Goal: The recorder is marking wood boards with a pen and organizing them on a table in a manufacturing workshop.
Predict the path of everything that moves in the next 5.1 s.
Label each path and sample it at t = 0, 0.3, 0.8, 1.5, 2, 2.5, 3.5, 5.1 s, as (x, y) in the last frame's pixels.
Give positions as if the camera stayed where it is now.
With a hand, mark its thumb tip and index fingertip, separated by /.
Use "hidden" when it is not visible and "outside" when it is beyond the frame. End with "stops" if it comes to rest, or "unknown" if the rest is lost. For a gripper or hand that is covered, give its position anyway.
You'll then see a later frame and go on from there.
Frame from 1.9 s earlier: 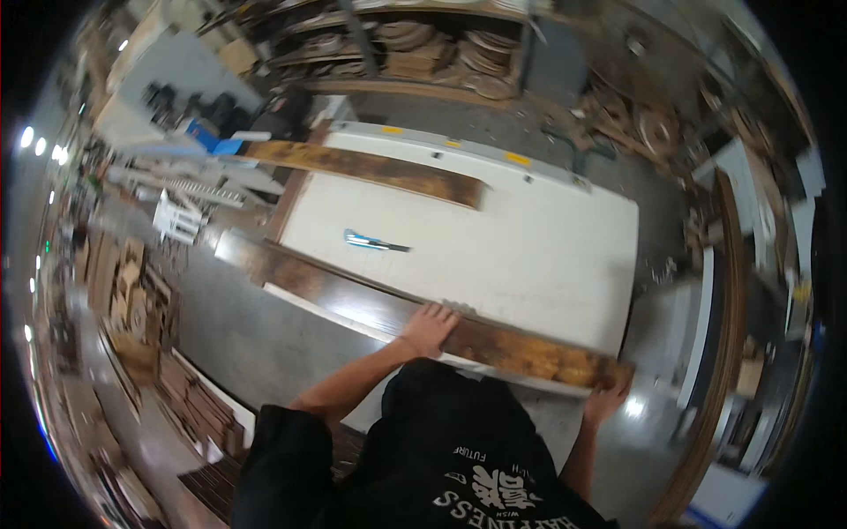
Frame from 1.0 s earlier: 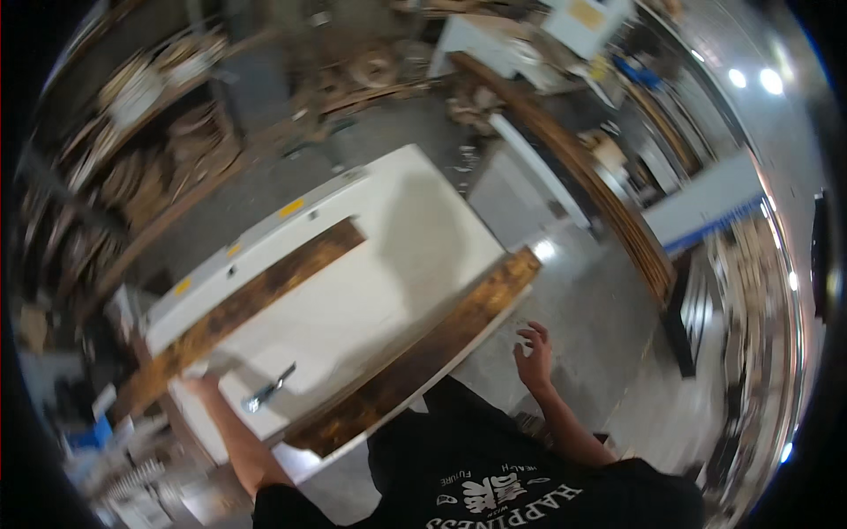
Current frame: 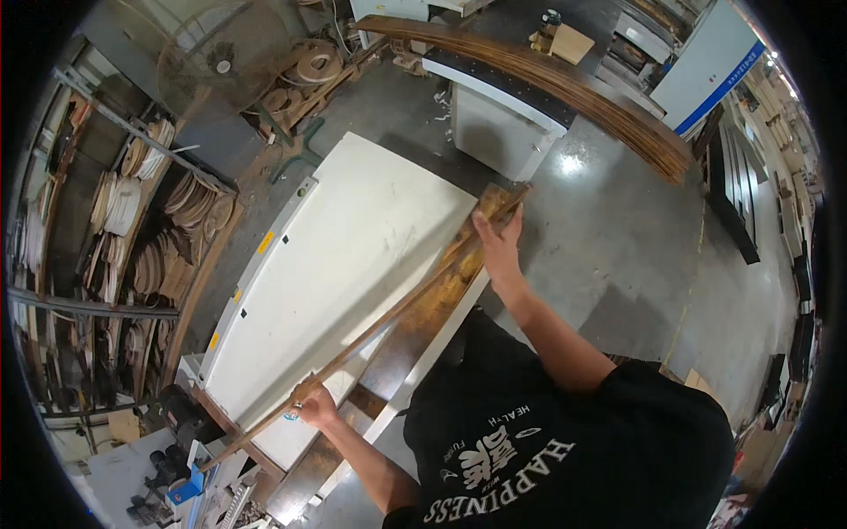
long brown wood-grain board: (377, 327) (422, 297) (433, 309) (366, 416) (350, 421) (353, 414) (328, 439) (321, 454)
blue utility knife: (296, 405) (296, 405) (296, 405) (296, 405) (296, 405) (296, 405) (291, 425) (280, 513)
left hand: (283, 402)/(285, 391) (297, 420)/(295, 403) (335, 447)/(334, 426) (360, 421)/(376, 420) (357, 389)/(335, 400) (336, 390)/(330, 396) (298, 429)/(292, 428) (285, 510)/(278, 510)
right hand: (479, 215)/(507, 205) (504, 209)/(501, 208) (502, 224)/(502, 232) (498, 182)/(505, 189) (462, 211)/(461, 185) (467, 237)/(461, 204) (392, 398)/(360, 372) (387, 406)/(350, 385)

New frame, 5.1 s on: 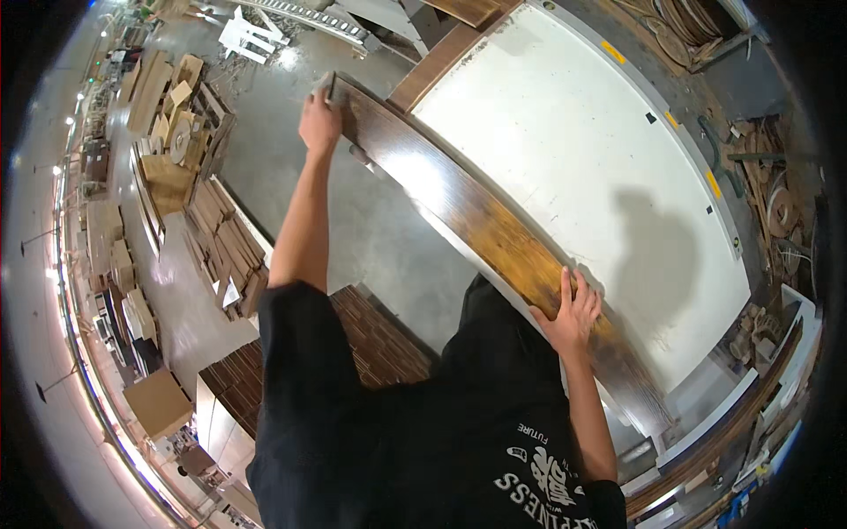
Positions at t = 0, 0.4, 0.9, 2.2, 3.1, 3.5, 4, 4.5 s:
long brown wood-grain board: (487, 225) (485, 226) (484, 228) (488, 221) (515, 242) (554, 295) (561, 304) (572, 315)
blue utility knife: (327, 93) (325, 81) (324, 79) (387, 161) (473, 234) (513, 289) (536, 309) (533, 306)
left hand: (337, 104)/(333, 90) (325, 82)/(325, 70) (325, 81)/(331, 67) (410, 139)/(420, 122) (503, 223)/(509, 201) (549, 279)/(559, 261) (568, 296)/(580, 279) (564, 289)/(571, 271)
right hand: (533, 308)/(567, 268) (533, 308)/(569, 270) (533, 309)/(568, 272) (592, 351)/(629, 330) (615, 383)/(650, 370) (615, 392)/(652, 374) (637, 415)/(663, 402) (657, 428)/(671, 429)

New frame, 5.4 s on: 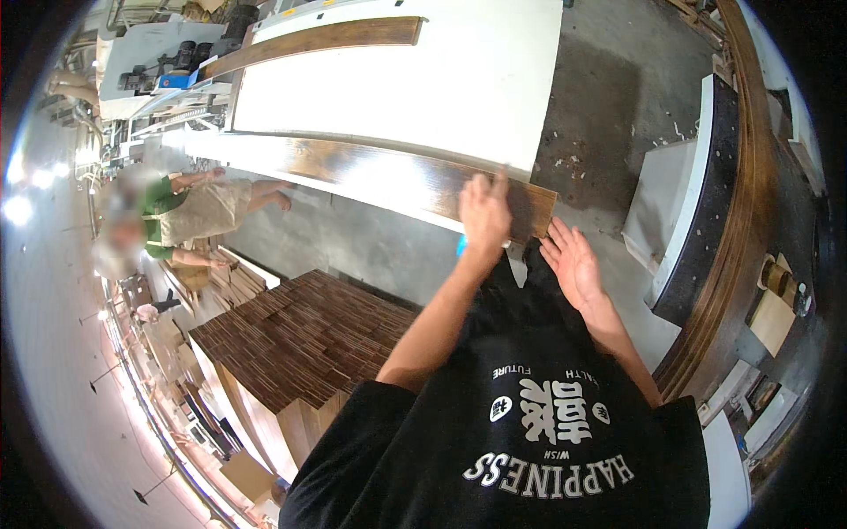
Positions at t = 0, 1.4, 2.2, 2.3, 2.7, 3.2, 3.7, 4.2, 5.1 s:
long brown wood-grain board: (341, 165) (362, 167) (338, 166) (336, 163) (335, 162) (328, 164) (321, 162) (312, 159) (382, 166)
blue utility knife: (479, 216) (511, 196) (555, 208) (554, 199) (544, 216) (519, 236) (495, 240) (451, 176) (546, 133)
left hand: (495, 195)/(498, 169) (524, 197)/(522, 176) (561, 199)/(553, 178) (563, 199)/(558, 177) (559, 195)/(551, 178) (516, 193)/(524, 185) (507, 213)/(513, 210) (465, 172)/(464, 168) (540, 164)/(546, 171)
right hand: (576, 229)/(554, 220) (599, 225)/(550, 218) (604, 211)/(555, 212) (607, 209)/(559, 209) (606, 207)/(558, 208) (581, 183)/(572, 182) (564, 175)/(563, 174) (567, 196)/(581, 191) (446, 217)/(468, 179)

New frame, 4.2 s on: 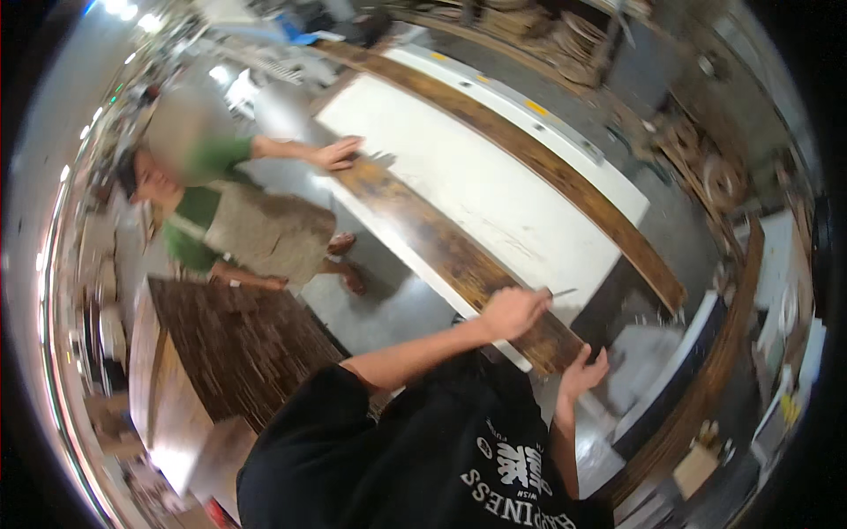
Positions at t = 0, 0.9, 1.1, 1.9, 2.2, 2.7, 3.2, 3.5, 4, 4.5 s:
long brown wood-grain board: (404, 212) (429, 229) (415, 224) (412, 234) (409, 232) (428, 248) (402, 219) (412, 216) (397, 205) (408, 216)
blue utility knife: (532, 303) (594, 294) (598, 295) (595, 294) (591, 293) (544, 246) (527, 226) stops
left hand: (547, 306)/(543, 302) (582, 317)/(582, 323) (584, 320)/(582, 321) (581, 321)/(579, 320) (577, 321)/(578, 318) (563, 265)/(569, 262) (459, 234)/(454, 226) (420, 263)/(435, 269) (400, 213)/(428, 211) (416, 237)/(418, 262)
right hand: (589, 347)/(598, 346) (498, 328)/(533, 308) (498, 329)/(534, 308) (495, 330)/(530, 305) (497, 331)/(529, 306) (510, 333)/(545, 315) (585, 344)/(581, 345) (610, 354)/(607, 353) (607, 382)/(602, 384) (583, 370)/(579, 381)

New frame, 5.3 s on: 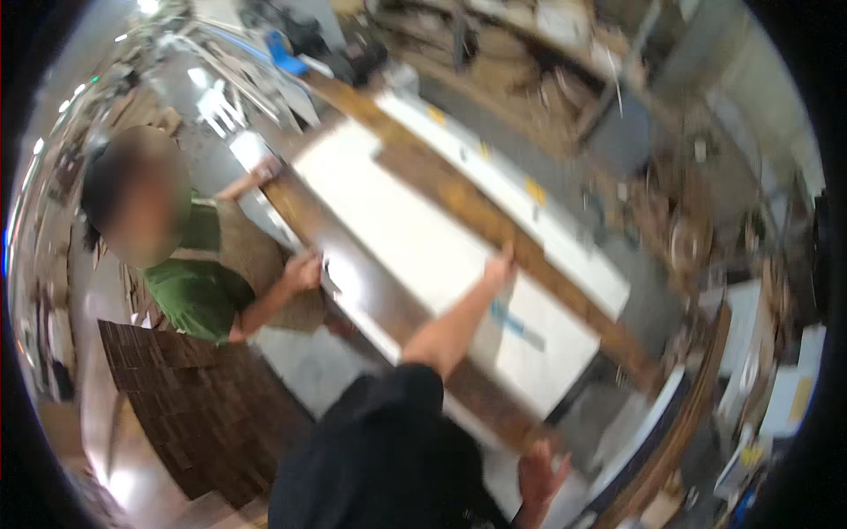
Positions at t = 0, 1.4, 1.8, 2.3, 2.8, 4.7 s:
long brown wood-grain board: (523, 258) (527, 263) (520, 247) (492, 274) (464, 288) (431, 340)
long brown wood-grain board: (410, 145) (410, 145) (410, 145) (410, 145) (410, 145) (453, 175)
left hand: (528, 269)/(521, 271) (529, 270)/(525, 288) (521, 267)/(526, 273) (467, 263)/(477, 264) (448, 248)/(463, 249) (420, 140)/(427, 145)
right hand: (566, 464)/(545, 447) (579, 383)/(556, 369) (602, 421)/(586, 412) (626, 402)/(602, 394) (638, 458)/(635, 431) (521, 389)/(533, 397)

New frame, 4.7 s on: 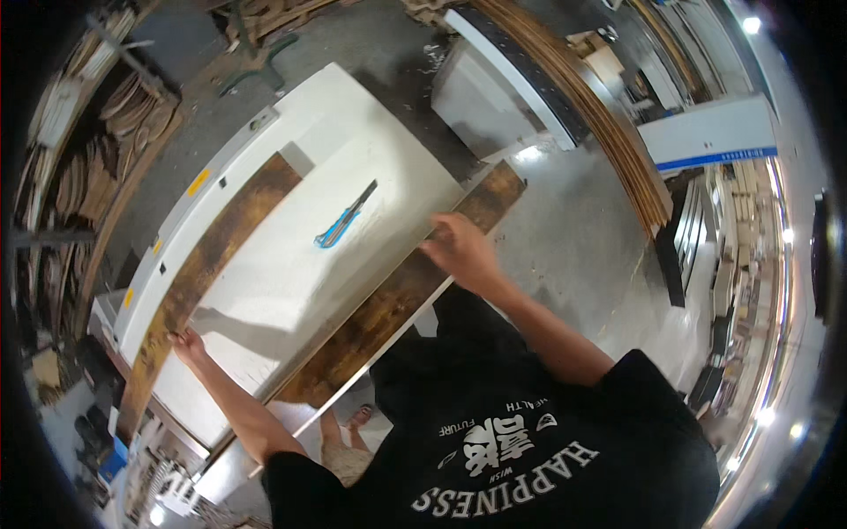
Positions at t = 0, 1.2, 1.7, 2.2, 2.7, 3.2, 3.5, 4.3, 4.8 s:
long brown wood-grain board: (371, 324) (304, 368) (304, 368) hidden hidden hidden hidden hidden hidden
long brown wood-grain board: (192, 284) (377, 335) (390, 328) (356, 338) (343, 348) (341, 354) (371, 321) (363, 309) (360, 315)
blue utility knife: (345, 217) (345, 217) (345, 217) (345, 217) (345, 217) (366, 217) (456, 180) (554, 207) (549, 214)
left hand: (164, 331)/(167, 323) (317, 408)/(314, 378) (331, 402)/(332, 381) (348, 364)/(361, 374) (335, 241)/(311, 227) (362, 223)/(358, 202) (455, 209)/(433, 181) (477, 256)/(453, 211) (468, 261)/(446, 211)
right hand: (430, 242)/(441, 220) (529, 203)/(530, 187) (524, 201)/(525, 185) (527, 204)/(528, 188) (538, 190)/(542, 175) (493, 192)/(484, 186) (479, 190)/(466, 189) (544, 211)/(541, 203) (538, 214)/(534, 206)

